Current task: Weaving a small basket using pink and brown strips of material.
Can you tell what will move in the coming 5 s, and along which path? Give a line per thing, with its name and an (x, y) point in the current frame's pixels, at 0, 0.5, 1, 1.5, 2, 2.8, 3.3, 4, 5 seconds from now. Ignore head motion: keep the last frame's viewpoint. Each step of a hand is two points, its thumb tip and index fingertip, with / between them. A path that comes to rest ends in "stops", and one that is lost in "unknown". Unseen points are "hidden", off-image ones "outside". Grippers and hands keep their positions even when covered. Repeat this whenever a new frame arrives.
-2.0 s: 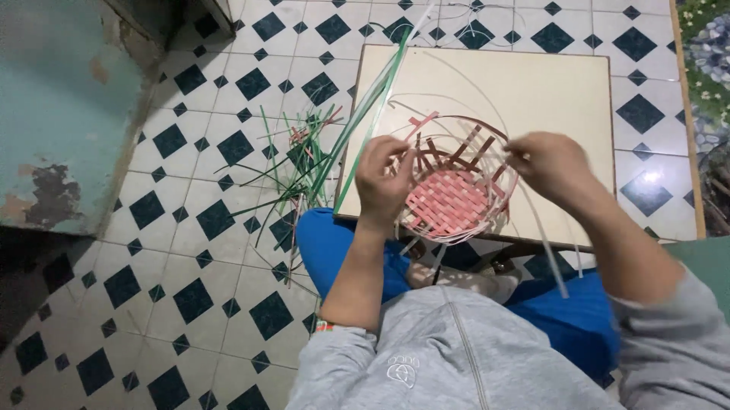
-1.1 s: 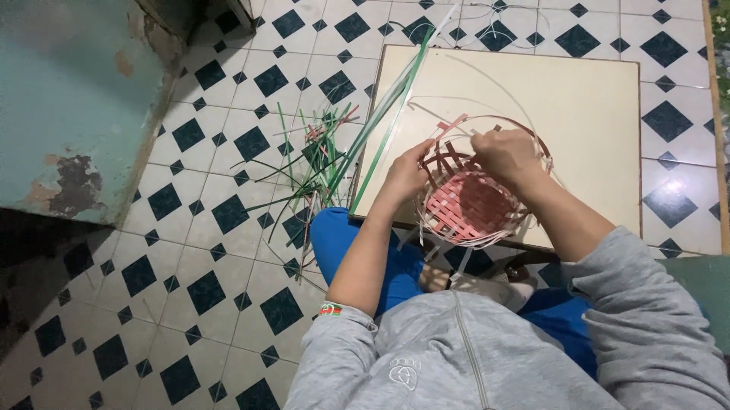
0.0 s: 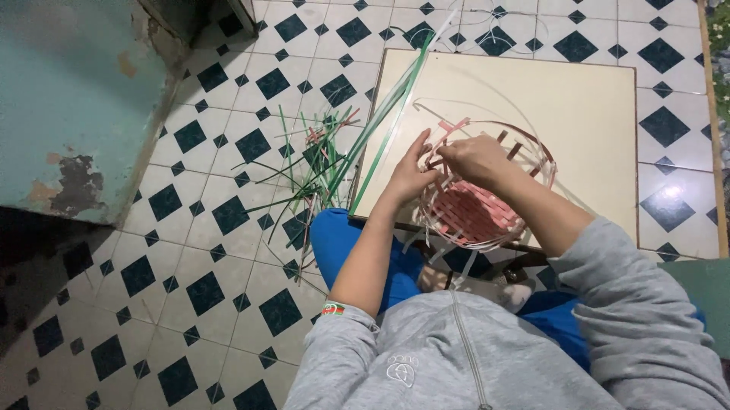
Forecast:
pink and brown woven basket: (481, 191) (478, 191) (481, 190) (481, 189) (483, 187) (487, 193) (519, 192) (515, 193) (516, 184)
long white weaving strip: (443, 146) (465, 132) (449, 141) (543, 140) (562, 191) (636, 247) (613, 220) (588, 197) (505, 212)
left hand: (441, 175)/(429, 126) (430, 191)/(410, 164) (423, 192)/(427, 164) (418, 183)/(402, 161) (415, 199)/(404, 178) (438, 242)/(452, 230) (498, 243)/(497, 254) (499, 253)/(503, 255) (496, 231)/(496, 233)
right hand: (448, 163)/(448, 160) (475, 168)/(477, 148) (463, 161)/(462, 163) (538, 147)/(541, 134) (566, 203)/(567, 195) (639, 255)/(642, 255) (617, 207)/(621, 197) (591, 208)/(591, 200) (505, 217)/(509, 191)

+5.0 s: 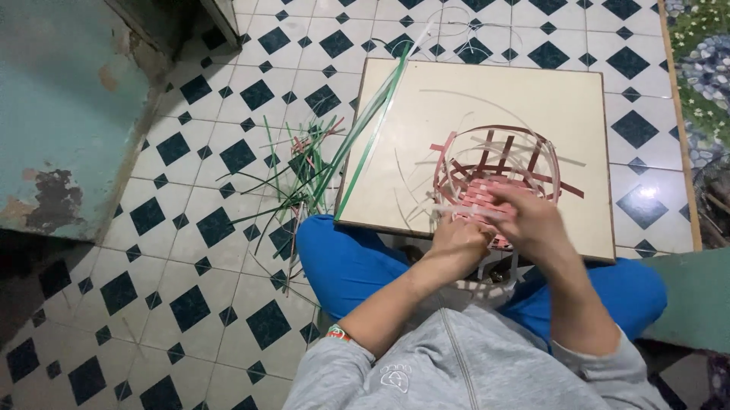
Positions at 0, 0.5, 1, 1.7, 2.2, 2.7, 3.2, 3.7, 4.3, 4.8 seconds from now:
pink and brown woven basket: (495, 186) (497, 192) (504, 198) (500, 202) (499, 199) (498, 201) (490, 206) stops
long white weaving strip: (485, 212) (509, 190) (573, 194) (516, 234) (517, 231) (542, 181) (474, 146) (472, 132) (452, 133) (454, 132)
left hand: (478, 232)/(478, 234) (487, 250)/(484, 246) (468, 160)/(457, 144) (446, 178)/(448, 174) (446, 174)/(443, 172) (442, 170)/(437, 175) (449, 177)/(441, 177) (443, 171)/(437, 173) (441, 170)/(439, 171) (444, 172)/(438, 166)
right hand: (485, 216)/(487, 191) (524, 204)/(517, 180) (589, 207)/(590, 197) (521, 231)/(520, 224) (525, 229)/(526, 219) (555, 172)/(555, 154) (491, 149)/(472, 143) (492, 128)/(493, 139) (473, 128)/(477, 141) (466, 133)/(472, 139)

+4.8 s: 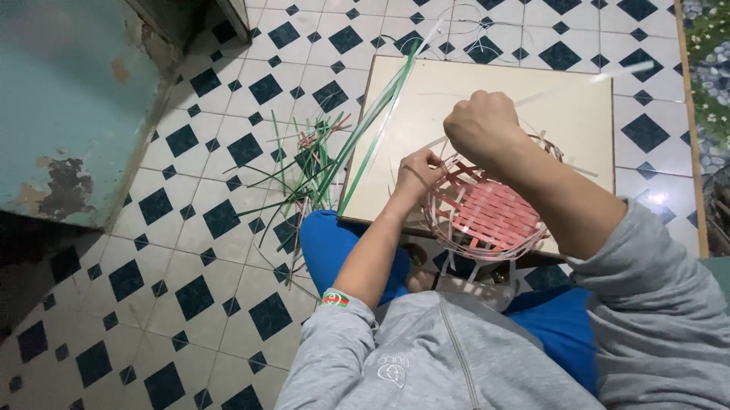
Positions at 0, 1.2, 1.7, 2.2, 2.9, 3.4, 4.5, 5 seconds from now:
pink and brown woven basket: (487, 203) (495, 190) stops
long white weaving strip: (456, 131) (470, 139) (463, 128) (470, 120) (495, 124) (512, 121) (511, 111) (520, 108)
left hand: (446, 171)/(440, 165) (447, 160)/(445, 161) (441, 163)/(441, 164) (445, 157)/(444, 157) (450, 173)/(446, 163) (455, 172)/(447, 162) (455, 156)/(446, 145) (420, 105)/(445, 81)
right hand: (467, 132)/(473, 138) (469, 223)/(456, 190) (467, 213)/(464, 192) (467, 223)/(457, 199) (469, 224)/(459, 190) (470, 216)/(457, 190) (474, 216)/(463, 186) (488, 218)/(488, 209)

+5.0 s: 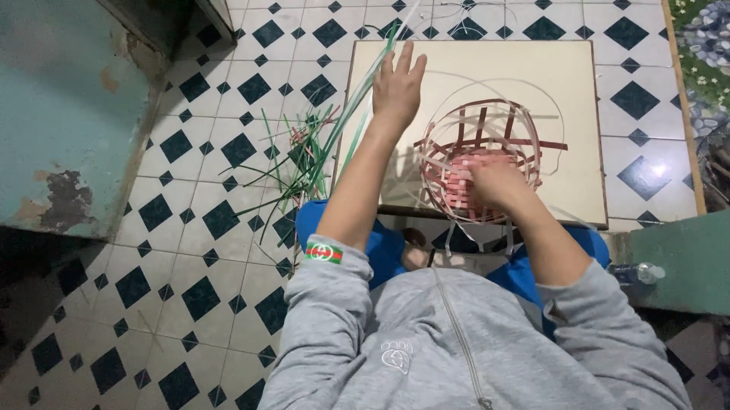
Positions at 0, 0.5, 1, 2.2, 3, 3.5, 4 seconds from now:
long white weaving strip: (496, 80) (491, 84) (514, 104) (501, 108) (502, 110) (495, 106) (496, 109)
left hand: (397, 86)/(421, 60) (449, 110)/(452, 109) (473, 127)/(476, 122) (473, 145)/(473, 143) (465, 142)/(467, 137) (458, 103)/(464, 100) (457, 112)/(482, 76)
right hand: (473, 193)/(473, 184) (470, 205)/(476, 195) (472, 207)/(472, 204) (468, 211)/(474, 182) (459, 204)/(486, 180) (472, 206)/(474, 190) (467, 203)/(477, 194)

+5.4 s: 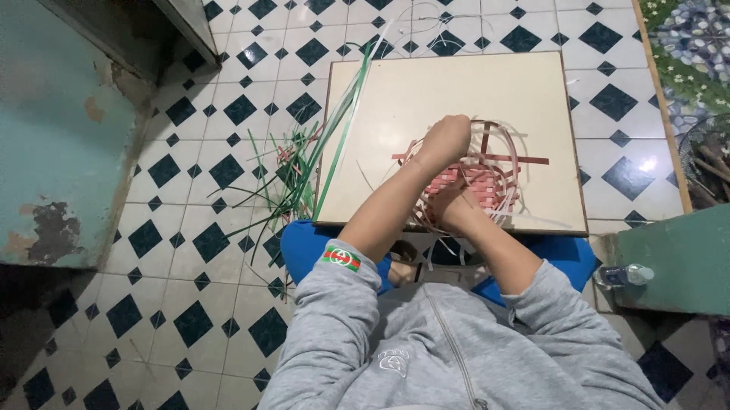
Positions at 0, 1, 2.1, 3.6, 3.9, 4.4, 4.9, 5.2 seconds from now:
long white weaving strip: (485, 123) (464, 126) (467, 124) (493, 113) (491, 111) (453, 126) (457, 127) (451, 131)
left hand: (461, 142)/(459, 143) (432, 152)/(432, 149) (432, 143)/(439, 138) (449, 154)/(445, 151) (438, 150)/(433, 153) (410, 177)/(405, 178) (427, 163)/(420, 163) (416, 160)/(416, 160)
right hand: (430, 205)/(450, 188) (446, 203)/(462, 187) (452, 211)/(463, 188) (451, 220)/(461, 199) (454, 221)/(461, 202) (456, 221)/(458, 206) (453, 217)/(456, 201) (451, 216)/(457, 197)

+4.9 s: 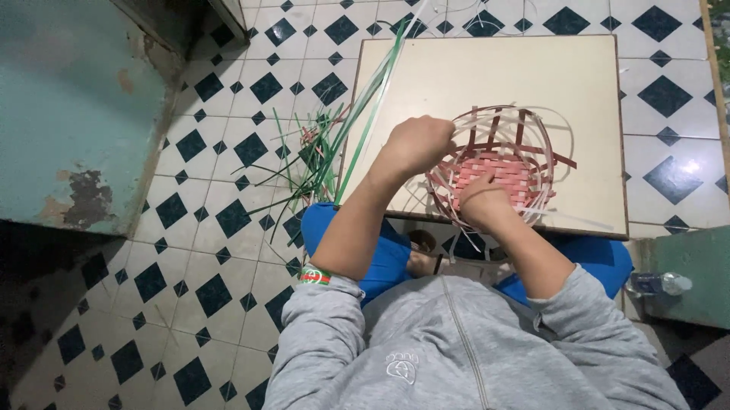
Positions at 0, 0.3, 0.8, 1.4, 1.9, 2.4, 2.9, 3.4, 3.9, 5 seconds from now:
long white weaving strip: (490, 110) (484, 115) (478, 128) (470, 143) (470, 135) (470, 133) (469, 131) (466, 130) (446, 180) hidden
left hand: (455, 147)/(448, 148) (445, 144)/(444, 144) (428, 147)/(427, 150) (417, 145)/(420, 145) (415, 150)/(414, 152) (423, 158)/(425, 151) (415, 168)/(418, 158) (413, 158)/(407, 156) (420, 162)/(416, 160) (399, 157)/(396, 145)
right hand: (477, 206)/(481, 190) (475, 206)/(482, 186) (469, 202)/(484, 180) (469, 205)/(481, 181) (463, 206)/(483, 184) (466, 211)/(473, 209) (470, 221)/(473, 215) stops

